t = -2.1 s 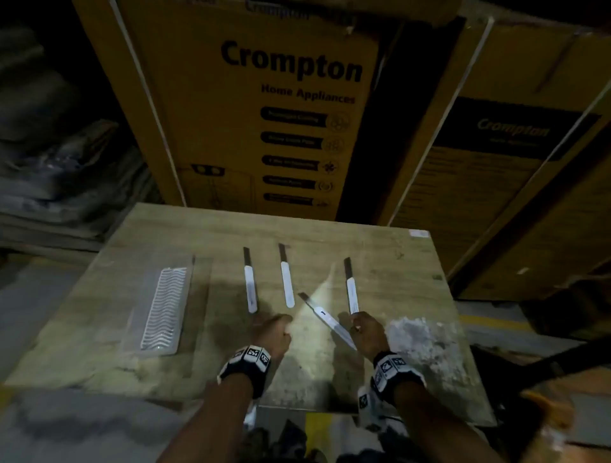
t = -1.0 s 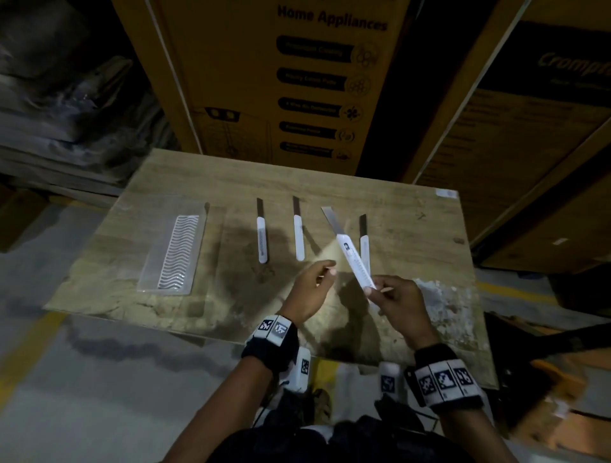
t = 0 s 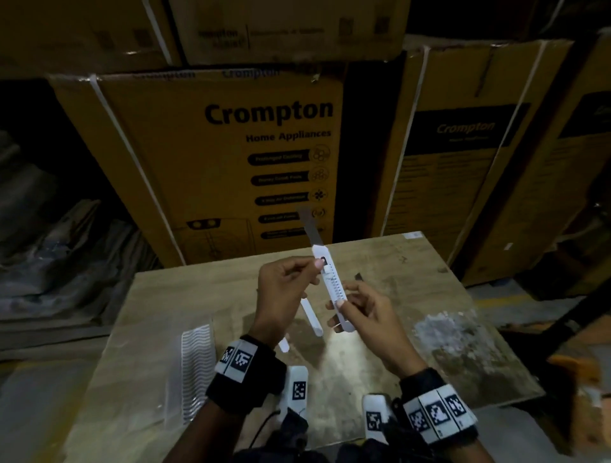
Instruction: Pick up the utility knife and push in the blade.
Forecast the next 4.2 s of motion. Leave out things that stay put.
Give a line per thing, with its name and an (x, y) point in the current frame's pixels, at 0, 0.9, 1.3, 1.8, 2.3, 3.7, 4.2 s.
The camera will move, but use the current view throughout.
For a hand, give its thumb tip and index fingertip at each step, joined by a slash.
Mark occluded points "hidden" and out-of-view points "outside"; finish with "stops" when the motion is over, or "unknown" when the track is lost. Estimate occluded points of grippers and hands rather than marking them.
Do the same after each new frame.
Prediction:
white utility knife: (329, 277) (349, 238) (356, 213) (354, 215) (344, 230) (332, 218) (342, 211)
left hand: (318, 262)/(322, 263) (340, 229)/(343, 227) (348, 205)/(351, 200) (344, 206)/(346, 203) (330, 210)/(331, 205) (320, 207)/(321, 201) (332, 195)/(331, 188)
right hand: (341, 300)/(335, 290) (354, 232)/(349, 273) (362, 213)/(352, 245) (362, 215)/(352, 240) (349, 225)/(334, 247) (339, 226)/(333, 255) (350, 220)/(336, 245)

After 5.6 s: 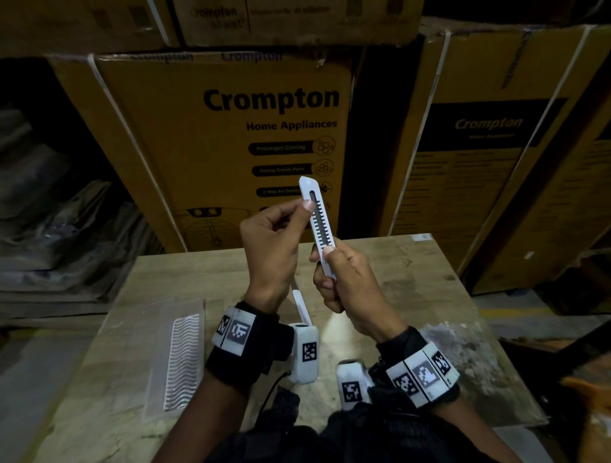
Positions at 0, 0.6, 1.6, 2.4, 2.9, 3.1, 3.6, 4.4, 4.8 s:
white utility knife: (319, 225) (313, 226) (291, 243) (292, 240) (287, 243) (286, 244) (266, 245) (247, 282) (228, 314)
left hand: (308, 204)/(308, 198) (300, 199)/(300, 192) (274, 203)/(276, 211) (274, 208)/(278, 211) (272, 209)/(276, 214) (269, 208)/(273, 214) (250, 214)/(254, 218) (221, 270)/(224, 270) (180, 335)/(179, 335)
right hand: (326, 244)/(314, 260) (320, 247)/(300, 249) (310, 269)/(293, 253) (304, 263)/(288, 244) (299, 275)/(299, 277) (297, 273)/(299, 273) (276, 276)/(281, 281) (262, 297)/(261, 297) (240, 327)/(239, 331)

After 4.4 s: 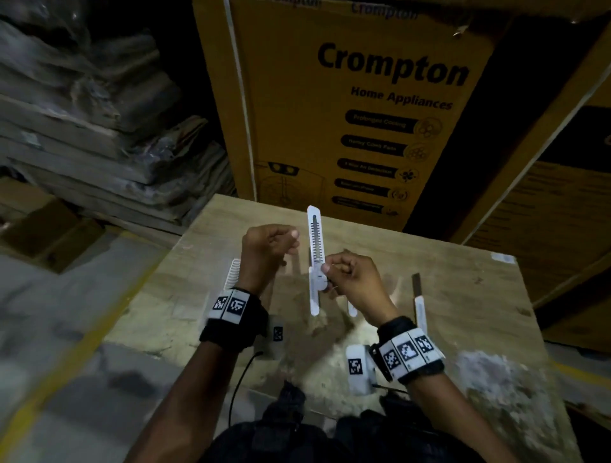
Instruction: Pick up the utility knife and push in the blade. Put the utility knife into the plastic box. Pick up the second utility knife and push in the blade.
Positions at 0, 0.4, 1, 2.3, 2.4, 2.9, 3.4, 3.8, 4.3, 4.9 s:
white utility knife: (316, 247) (286, 270) (220, 297) stops
white utility knife: (314, 296) (314, 296) (314, 296) (314, 296) (312, 279) (319, 294) (341, 273) (358, 254) (402, 235) (413, 194)
left hand: (296, 228)/(298, 229) (241, 274)/(239, 275) (197, 289)/(197, 285) (278, 303)/(280, 300) (281, 305)/(282, 302) (293, 297)/(295, 299) (326, 259)/(330, 268) (346, 235)/(348, 234) (394, 215)/(395, 210) (406, 171)/(411, 170)
right hand: (326, 266)/(324, 266) (295, 286)/(293, 289) (222, 306)/(231, 306) (311, 296)/(319, 311) (307, 302)/(317, 308) (317, 318)/(321, 327) (340, 312)/(340, 313) (351, 298)/(352, 298) (413, 223)/(378, 259) (421, 187)/(390, 228)

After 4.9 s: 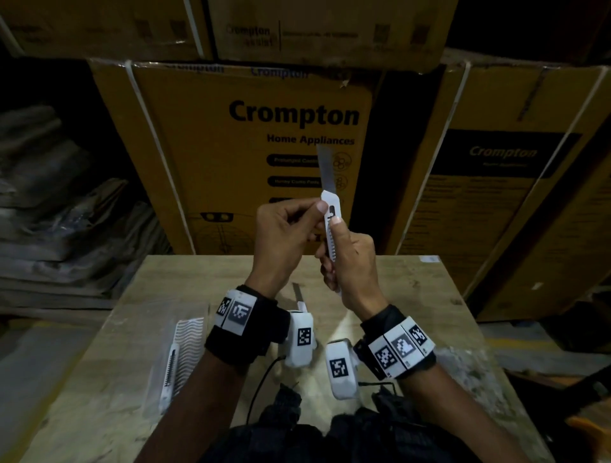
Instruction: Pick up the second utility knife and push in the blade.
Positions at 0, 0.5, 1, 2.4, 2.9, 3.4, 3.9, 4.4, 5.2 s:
white utility knife: (332, 221) (326, 219) (321, 208) (322, 203) (336, 202) (351, 208) (340, 218) (341, 214) (343, 213)
left hand: (319, 204)/(324, 203) (314, 201)/(317, 200) (304, 185)/(309, 185) (311, 186)/(312, 179) (324, 185)/(327, 178) (337, 191)/(339, 187) (324, 189)/(326, 185) (327, 202)/(329, 197) (329, 196)/(334, 192)
right hand: (335, 216)/(318, 256) (326, 213)/(310, 248) (319, 205)/(302, 235) (328, 206)/(313, 241) (340, 213)/(321, 236) (356, 219)/(339, 244) (342, 225)/(320, 240) (345, 234)/(328, 252) (340, 236)/(323, 243)

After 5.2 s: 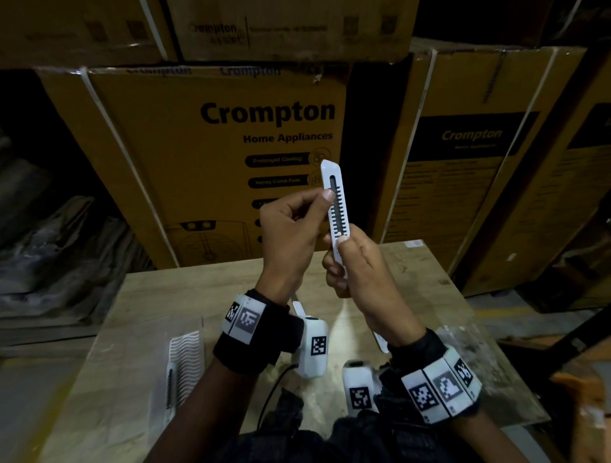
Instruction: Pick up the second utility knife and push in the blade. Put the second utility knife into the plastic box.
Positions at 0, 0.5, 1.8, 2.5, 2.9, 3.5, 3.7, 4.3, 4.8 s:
white utility knife: (337, 210) (336, 213) (328, 218) (336, 214) (343, 223) (329, 251) (295, 294) (202, 368) (180, 392)
left hand: (324, 195)/(329, 190) (321, 189)/(326, 184) (313, 187)/(318, 188) (323, 182)/(323, 184) (336, 190)/(338, 191) (317, 225)/(318, 221) (276, 272)/(289, 277) (157, 386)/(162, 389) (157, 414)/(152, 411)
right hand: (339, 233)/(324, 242) (335, 229)/(317, 234) (343, 248)/(322, 234) (355, 240)/(342, 235) (356, 246)/(359, 262) (352, 272)/(348, 273) (317, 309)/(318, 315) (210, 376)/(212, 385) (181, 402)/(185, 395)

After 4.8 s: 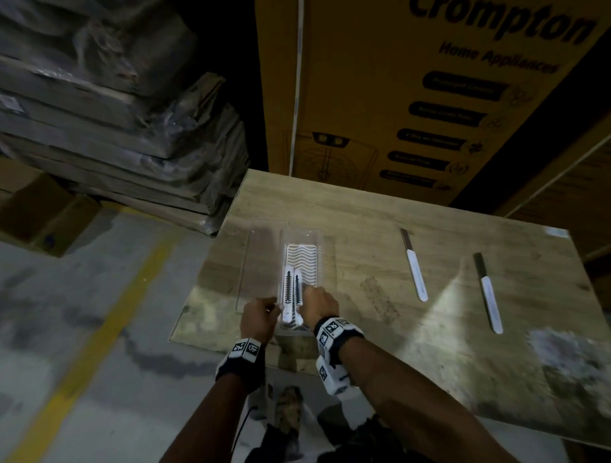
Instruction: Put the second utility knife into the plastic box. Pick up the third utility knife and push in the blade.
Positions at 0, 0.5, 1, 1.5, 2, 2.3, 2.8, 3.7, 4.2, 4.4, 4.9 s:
white utility knife: (415, 268) (415, 268) (415, 268) (412, 269) (456, 291) (483, 277) (485, 274) (530, 272) (543, 242) (552, 226) (570, 222)
left hand: (282, 306)/(275, 301) (279, 302)/(276, 299) (378, 307)/(374, 305) (416, 328)/(394, 325) (429, 304)/(429, 314) (473, 271)/(483, 276) (495, 266)/(501, 271) (533, 254)/(536, 253) (555, 225)/(563, 222) (568, 210)/(582, 205) (582, 205)/(590, 198)
right hand: (304, 305)/(306, 299) (314, 296)/(311, 299) (436, 307)/(429, 303) (418, 294)/(417, 293) (465, 321)/(469, 307) (500, 314)/(497, 297) (493, 320)/(507, 301) (562, 270)/(513, 294) (576, 232)/(530, 272) (587, 219)/(533, 257) (610, 215)/(552, 255)

